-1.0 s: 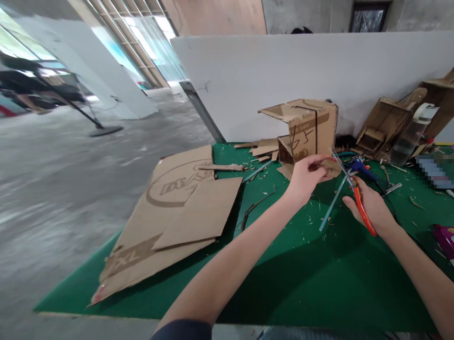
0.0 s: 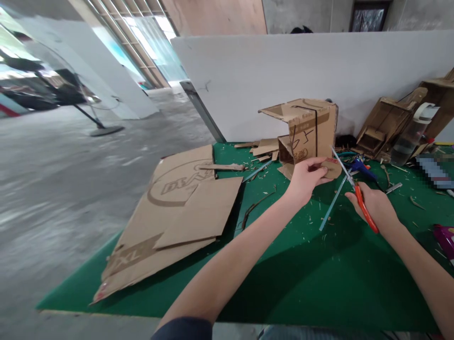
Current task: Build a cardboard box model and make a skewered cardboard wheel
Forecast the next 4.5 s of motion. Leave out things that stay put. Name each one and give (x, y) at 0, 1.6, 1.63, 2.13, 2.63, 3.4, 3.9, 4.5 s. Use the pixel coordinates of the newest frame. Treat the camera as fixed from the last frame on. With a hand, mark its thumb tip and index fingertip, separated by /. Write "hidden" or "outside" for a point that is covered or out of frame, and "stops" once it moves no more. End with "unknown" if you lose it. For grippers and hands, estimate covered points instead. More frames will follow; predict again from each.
red and yellow scissors: (358, 192) (357, 192) (357, 192) (363, 186) (366, 184) (372, 184) (366, 187) (359, 190)
round cardboard wheel: (331, 169) (330, 170) (330, 170) (329, 169) (339, 170) (348, 184) (334, 167) (334, 165)
left hand: (328, 169)/(329, 160) (327, 172)/(329, 161) (327, 172)/(329, 161) (325, 168)/(325, 159) (336, 178)/(337, 157) (341, 184)/(342, 170) (334, 171)/(332, 172) (330, 166)/(333, 163)
right hand: (346, 193)/(353, 191) (344, 196)/(350, 184) (344, 196)/(350, 184) (351, 190)/(356, 187) (356, 187)/(350, 181) (353, 186)/(354, 177) unknown

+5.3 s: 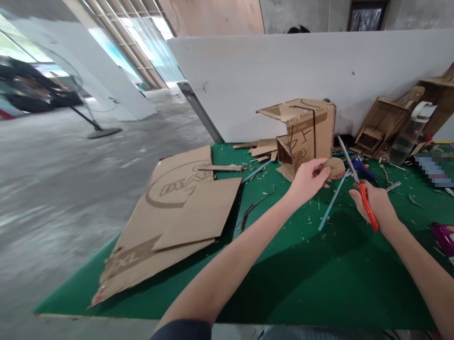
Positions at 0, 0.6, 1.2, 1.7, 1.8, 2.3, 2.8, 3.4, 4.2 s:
round cardboard wheel: (334, 168) (331, 166) (331, 167) (331, 167) (331, 167) (327, 162) (329, 167) (329, 169) (325, 167)
left hand: (331, 169)/(337, 166) (327, 164)/(331, 157) (328, 166)/(331, 158) (329, 167)/(330, 160) (328, 167)/(329, 160) (325, 163)/(322, 158) (327, 166)/(328, 162) (327, 168)/(326, 166) (325, 167)/(329, 159)
right hand: (352, 189)/(353, 189) (344, 199)/(347, 179) (344, 197)/(348, 181) (345, 193)/(350, 183) (346, 192)/(351, 184) (346, 196)/(352, 178) (344, 198)/(351, 179) (346, 194)/(354, 180) (343, 200)/(352, 174)

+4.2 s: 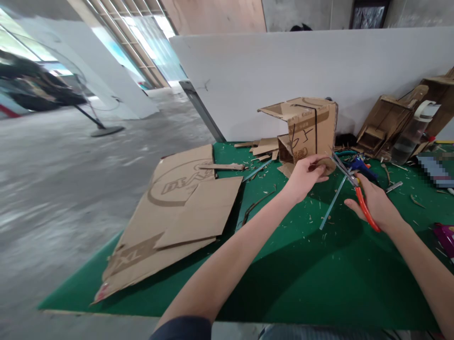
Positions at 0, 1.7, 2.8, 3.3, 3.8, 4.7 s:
round cardboard wheel: (326, 166) (328, 165) (334, 161) (331, 163) stops
left hand: (326, 167)/(330, 158) (329, 170)/(328, 152) (331, 163)/(327, 158) (337, 167)/(330, 166) (338, 169)/(330, 170) (334, 165)/(328, 165)

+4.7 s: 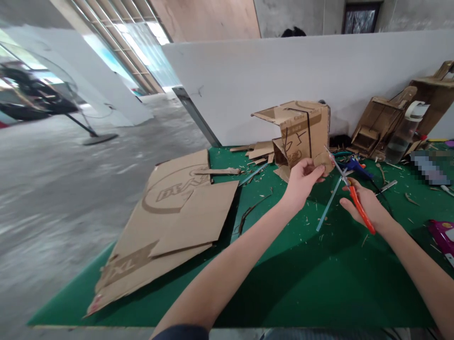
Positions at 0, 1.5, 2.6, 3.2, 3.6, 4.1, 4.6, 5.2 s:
red and yellow scissors: (351, 191) (352, 191) (352, 191) (352, 191) (358, 185) (351, 190) stops
right hand: (340, 199)/(341, 185) (340, 199)/(344, 180) (340, 199)/(343, 181) (341, 197)/(343, 182) (348, 188)/(351, 190) (339, 200)/(342, 181) (340, 198)/(343, 181) (343, 192)/(352, 192)

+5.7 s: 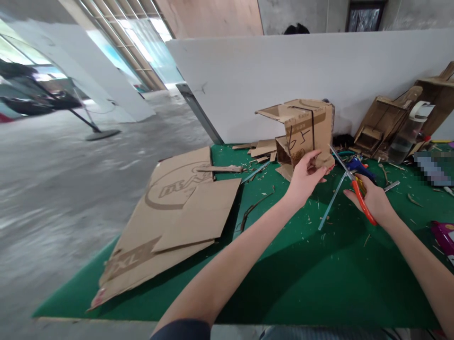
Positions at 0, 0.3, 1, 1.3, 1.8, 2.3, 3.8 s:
red and yellow scissors: (355, 186) (364, 180) (365, 179) (360, 179) (363, 183) (363, 185) (367, 191)
round cardboard wheel: (325, 161) (328, 161) (322, 166) (326, 166) (329, 182) hidden (342, 216)
thin wooden skewer: hidden hidden hidden hidden hidden (323, 197) (343, 217)
left hand: (327, 168)/(323, 152) (333, 173)/(326, 153) (327, 167)/(315, 160) (328, 167)/(328, 160) (336, 191)/(334, 180) (330, 212)/(330, 196) (353, 235)/(355, 222)
right hand: (344, 191)/(352, 175) (353, 180)/(353, 179) (354, 181)/(351, 177) (346, 183)/(350, 178) (354, 188)/(360, 181) (363, 191)/(371, 181) (344, 191)/(341, 194)

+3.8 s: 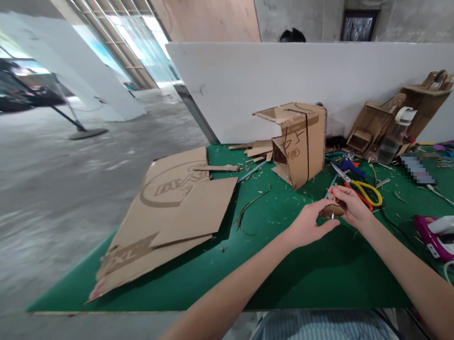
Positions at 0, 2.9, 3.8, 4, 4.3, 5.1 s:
round cardboard wheel: (332, 211) (305, 210) (309, 210) (312, 206) (318, 199) (308, 204)
notched flat cardboard piece: (260, 148) hidden (255, 193) (270, 193) (286, 207) (292, 217)
right hand: (334, 187)/(332, 191) (327, 204)/(321, 198) (309, 217)/(310, 204) (308, 218)/(310, 209) (318, 207)/(320, 197) (311, 211)/(308, 203)

